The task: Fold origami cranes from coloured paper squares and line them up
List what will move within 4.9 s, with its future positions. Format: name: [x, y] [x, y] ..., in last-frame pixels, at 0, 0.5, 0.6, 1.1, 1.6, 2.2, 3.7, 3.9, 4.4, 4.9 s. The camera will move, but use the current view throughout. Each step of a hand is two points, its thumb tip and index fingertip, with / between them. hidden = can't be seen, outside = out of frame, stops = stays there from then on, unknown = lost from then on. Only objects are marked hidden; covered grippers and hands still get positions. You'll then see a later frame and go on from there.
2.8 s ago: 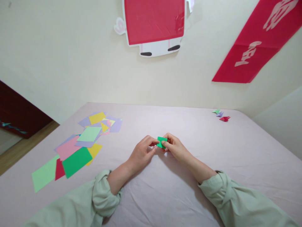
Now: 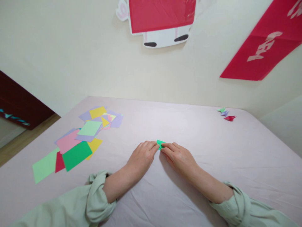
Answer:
left hand: [154, 152]/[161, 147] [153, 151]/[162, 145] [153, 150]/[162, 145] [153, 151]/[161, 146] [151, 149]/[159, 145] [151, 147]/[159, 146] [154, 152]/[162, 149] [155, 152]/[162, 149] [157, 154]/[164, 151] [158, 156]/[164, 153]
right hand: [167, 152]/[162, 153] [167, 152]/[162, 153] [167, 152]/[162, 153] [166, 152]/[160, 149] [166, 152]/[160, 150] [164, 151]/[158, 148] [171, 149]/[165, 151] [171, 150]/[164, 152] [171, 152]/[162, 152] [171, 144]/[162, 142]

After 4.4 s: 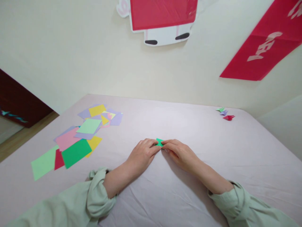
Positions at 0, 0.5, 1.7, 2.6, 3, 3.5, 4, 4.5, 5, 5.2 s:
right hand: [170, 150]/[161, 151] [171, 143]/[162, 141] [167, 142]/[164, 143] [166, 141]/[164, 143] [165, 141]/[164, 143] [165, 141]/[164, 142] [165, 141]/[164, 142] [166, 140]/[164, 142] [170, 154]/[164, 150] [170, 153]/[164, 148]

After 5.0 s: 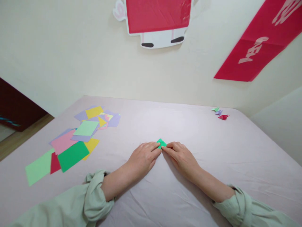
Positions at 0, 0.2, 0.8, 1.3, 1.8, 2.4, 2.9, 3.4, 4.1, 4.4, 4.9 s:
folded green origami paper: [161, 144] [161, 143] [161, 143] [162, 144] [162, 144] [161, 145] [159, 144] [155, 139] [161, 142] stops
left hand: [155, 156]/[162, 152] [155, 156]/[162, 152] [155, 156]/[162, 153] [151, 149]/[162, 147] [158, 152]/[164, 146] [153, 147]/[159, 145] [160, 154]/[158, 148] [154, 141]/[154, 142] [157, 149]/[161, 147] [156, 150]/[161, 146] [156, 150]/[159, 148]
right hand: [168, 154]/[161, 150] [168, 153]/[162, 148] [168, 151]/[161, 144] [169, 155]/[161, 148] [169, 158]/[161, 153] [173, 153]/[163, 149] [163, 139]/[159, 136] [162, 138]/[158, 132] [164, 139]/[162, 136] [169, 143]/[163, 141] [168, 145]/[165, 145]

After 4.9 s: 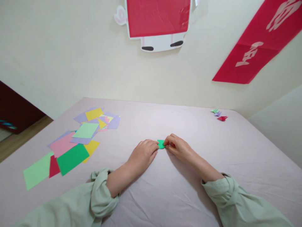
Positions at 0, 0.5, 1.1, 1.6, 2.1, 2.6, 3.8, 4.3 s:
right hand: [168, 146]/[166, 147] [167, 144]/[166, 145] [166, 143]/[167, 145] [167, 143]/[166, 145] [167, 143]/[166, 145] [169, 153]/[162, 149] stops

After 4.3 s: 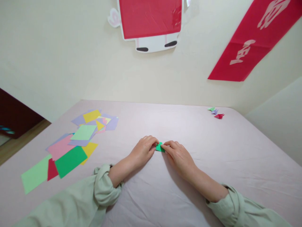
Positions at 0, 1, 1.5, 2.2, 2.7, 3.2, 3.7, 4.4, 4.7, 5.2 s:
left hand: [155, 148]/[158, 147] [158, 146]/[158, 147] [158, 145]/[158, 146] [158, 144]/[159, 146] [159, 143]/[158, 145] [157, 141]/[157, 144] [155, 154]/[161, 148] [157, 146]/[159, 145] [158, 143]/[158, 145] [158, 144]/[159, 145]
right hand: [167, 152]/[160, 148] [169, 153]/[162, 153] [168, 152]/[162, 152] [167, 154]/[161, 152] [166, 154]/[162, 153] stops

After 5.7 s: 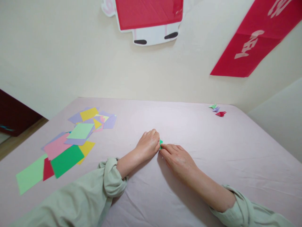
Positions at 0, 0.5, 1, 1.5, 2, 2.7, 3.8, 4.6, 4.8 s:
left hand: [158, 141]/[158, 142] [157, 139]/[158, 141] [153, 154]/[159, 150] [150, 155]/[159, 148] [149, 157]/[160, 148] [151, 157]/[161, 150] [157, 143]/[158, 145] [159, 142]/[159, 144] [159, 141]/[159, 143]

